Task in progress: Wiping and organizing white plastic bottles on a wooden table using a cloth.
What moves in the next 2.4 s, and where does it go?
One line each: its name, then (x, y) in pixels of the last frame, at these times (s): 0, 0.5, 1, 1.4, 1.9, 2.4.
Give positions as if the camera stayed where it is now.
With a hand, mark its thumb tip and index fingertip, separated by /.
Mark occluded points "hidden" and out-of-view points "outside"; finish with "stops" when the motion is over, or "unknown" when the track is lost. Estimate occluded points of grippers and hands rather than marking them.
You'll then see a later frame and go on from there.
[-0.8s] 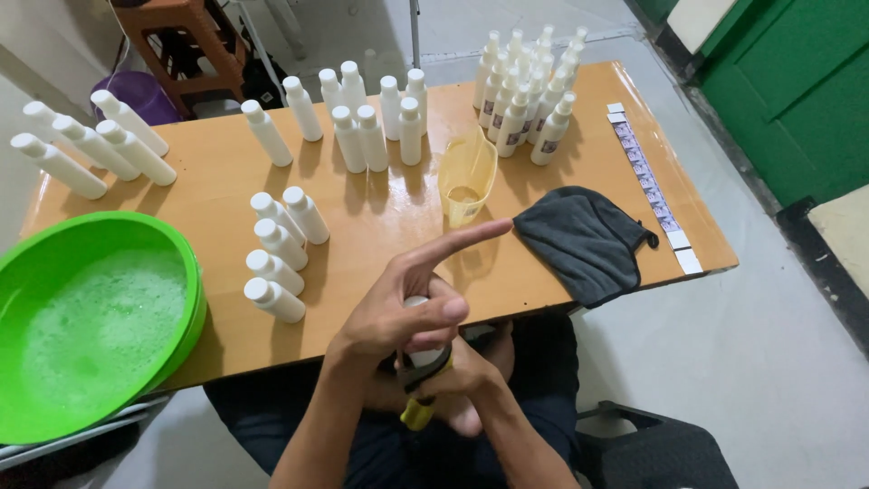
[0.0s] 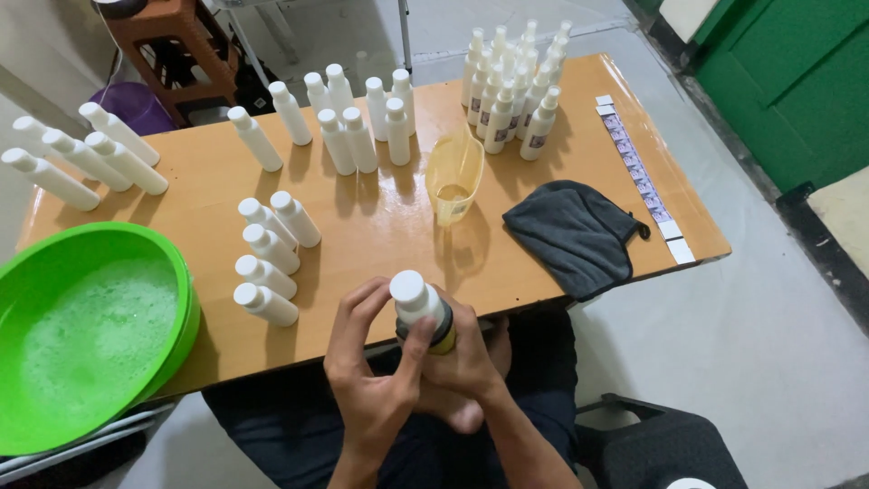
white plastic bottle: (421, 310) (439, 301) (435, 317) (443, 305) (426, 321) (400, 323)
yellow and gray cloth: (434, 336) (446, 369) (444, 376) (446, 389) (439, 382) (429, 358)
left hand: (434, 325)/(399, 286) (443, 339)/(431, 309) (450, 299)/(438, 271) (471, 330)/(455, 280) (424, 300)/(412, 276) (428, 325)/(421, 261)
right hand: (402, 346)/(405, 311) (436, 366)/(418, 306) (419, 397)/(409, 351) (491, 305)/(436, 288) (416, 398)/(408, 350) (398, 394)/(378, 302)

